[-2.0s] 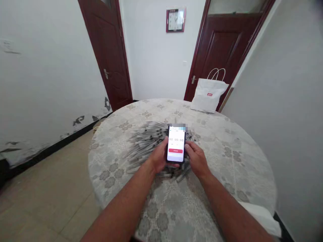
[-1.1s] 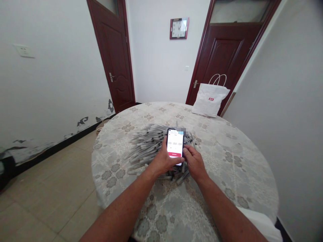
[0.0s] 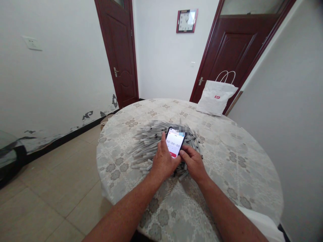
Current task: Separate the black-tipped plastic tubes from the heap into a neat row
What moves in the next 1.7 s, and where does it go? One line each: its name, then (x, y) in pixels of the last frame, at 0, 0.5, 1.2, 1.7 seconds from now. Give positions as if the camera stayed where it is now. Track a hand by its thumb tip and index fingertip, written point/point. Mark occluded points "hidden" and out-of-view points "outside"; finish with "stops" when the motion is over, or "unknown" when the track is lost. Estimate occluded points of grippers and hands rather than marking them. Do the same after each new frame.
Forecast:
black smartphone: (174, 143) (174, 143) (156, 149) (106, 169)
left hand: (179, 155)/(163, 134) (176, 157)/(164, 135) (156, 165)/(149, 142) (102, 190)/(102, 160)
right hand: (180, 151)/(178, 148) (178, 154)/(176, 150) (174, 163)/(169, 156) (176, 165)/(172, 157)

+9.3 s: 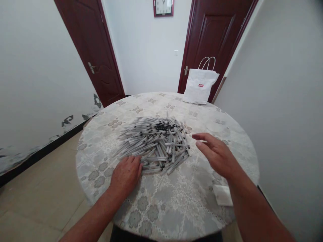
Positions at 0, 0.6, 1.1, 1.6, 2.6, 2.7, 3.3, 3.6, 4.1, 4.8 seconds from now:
gray plastic pen tube: hidden hidden hidden (174, 133) (167, 141) (168, 147) (172, 153) (172, 150) (167, 148) (163, 135)
left hand: (141, 165)/(141, 161) (141, 161)/(143, 155) (172, 141)/(171, 137) (174, 138)/(174, 136) (167, 132)/(169, 133) (173, 136)/(176, 140) (179, 142)/(178, 151) (174, 143)/(179, 145) (173, 139)/(172, 138) (168, 134)/(170, 133)
right hand: (197, 144)/(193, 138) (208, 178)/(208, 171) (205, 172)/(208, 176) (182, 131)/(179, 132) (179, 137)/(175, 138) (179, 136)/(176, 137) (176, 138)/(177, 144) (183, 137)/(182, 142) (197, 118)/(200, 112) (175, 133)/(175, 141)

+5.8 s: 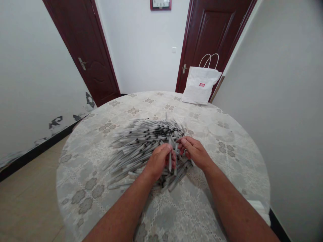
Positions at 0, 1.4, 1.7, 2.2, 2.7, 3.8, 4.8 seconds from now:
gray plastic pen tube: (170, 156) (164, 142) (163, 141) (165, 142) (164, 142) (159, 141) (165, 143)
left hand: (172, 146)/(175, 155) (167, 140)/(167, 140) (167, 141)/(167, 140) (167, 141)/(167, 140) (167, 141)/(167, 140) (159, 139)/(159, 141) (167, 141)/(166, 143)
right hand: (181, 140)/(178, 144) (182, 139)/(179, 145) (180, 142)/(177, 139) (181, 141)/(179, 145) (179, 143)/(177, 141) (196, 143)/(191, 142) (187, 144)/(182, 143)

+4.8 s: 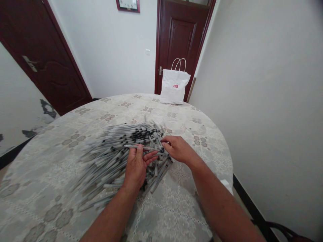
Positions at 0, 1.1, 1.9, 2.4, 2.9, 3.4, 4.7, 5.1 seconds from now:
gray plastic pen tube: (141, 147) (130, 147) (145, 148) (147, 148) (150, 150) (156, 152) (180, 143) (181, 144)
thin pen ink refill: hidden (174, 143) (174, 133) stops
left hand: (142, 145)/(143, 147) (134, 144)/(136, 146) (149, 148)/(149, 148) (150, 148)/(150, 149) (153, 150)/(154, 150) (162, 156)/(164, 156) (168, 174)/(172, 171) (169, 174)/(172, 169)
right hand: (163, 144)/(159, 144) (183, 147)/(181, 147) (184, 132)/(181, 132) (194, 130)/(191, 127) (197, 136)/(198, 137) (196, 134)/(197, 137) (182, 144)/(179, 142) (170, 147)/(170, 146)

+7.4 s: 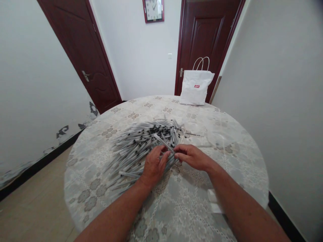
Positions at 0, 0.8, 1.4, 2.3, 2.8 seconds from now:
gray plastic pen tube: (165, 144) (168, 157) (163, 146) (162, 147) (161, 148)
left hand: (169, 153)/(169, 148) (164, 147)/(174, 149) (162, 144)/(164, 145) stops
right hand: (176, 156)/(172, 156) (182, 142)/(187, 154) (178, 146)/(180, 157) (175, 149)/(175, 157) (173, 152)/(173, 153)

